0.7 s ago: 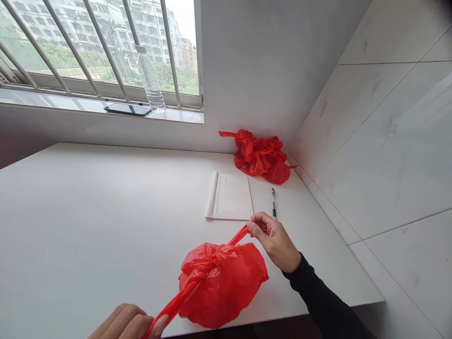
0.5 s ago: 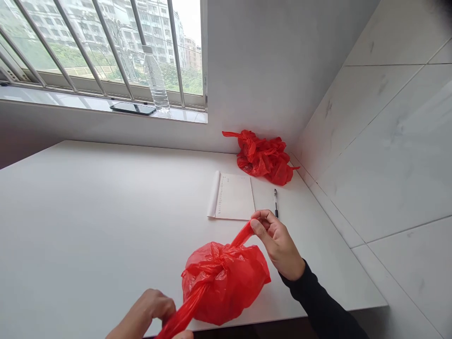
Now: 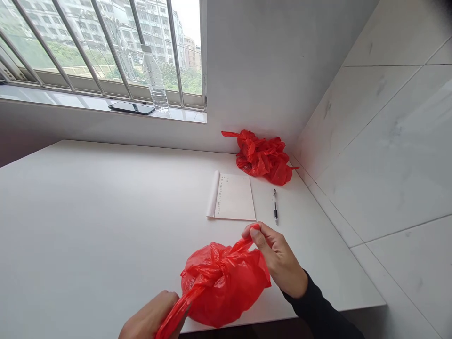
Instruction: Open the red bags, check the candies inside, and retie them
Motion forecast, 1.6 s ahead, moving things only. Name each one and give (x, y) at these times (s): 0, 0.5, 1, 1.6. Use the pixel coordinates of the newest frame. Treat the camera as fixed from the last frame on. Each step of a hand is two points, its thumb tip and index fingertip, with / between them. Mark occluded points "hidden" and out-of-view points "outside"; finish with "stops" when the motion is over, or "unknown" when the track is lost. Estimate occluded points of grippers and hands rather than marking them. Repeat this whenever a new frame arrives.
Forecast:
knotted red plastic bag: (225, 283) (222, 285) (225, 273) (224, 273)
right hand: (253, 228)/(242, 240) (243, 266)/(232, 241) (232, 265)/(224, 240) (229, 263)/(223, 242)

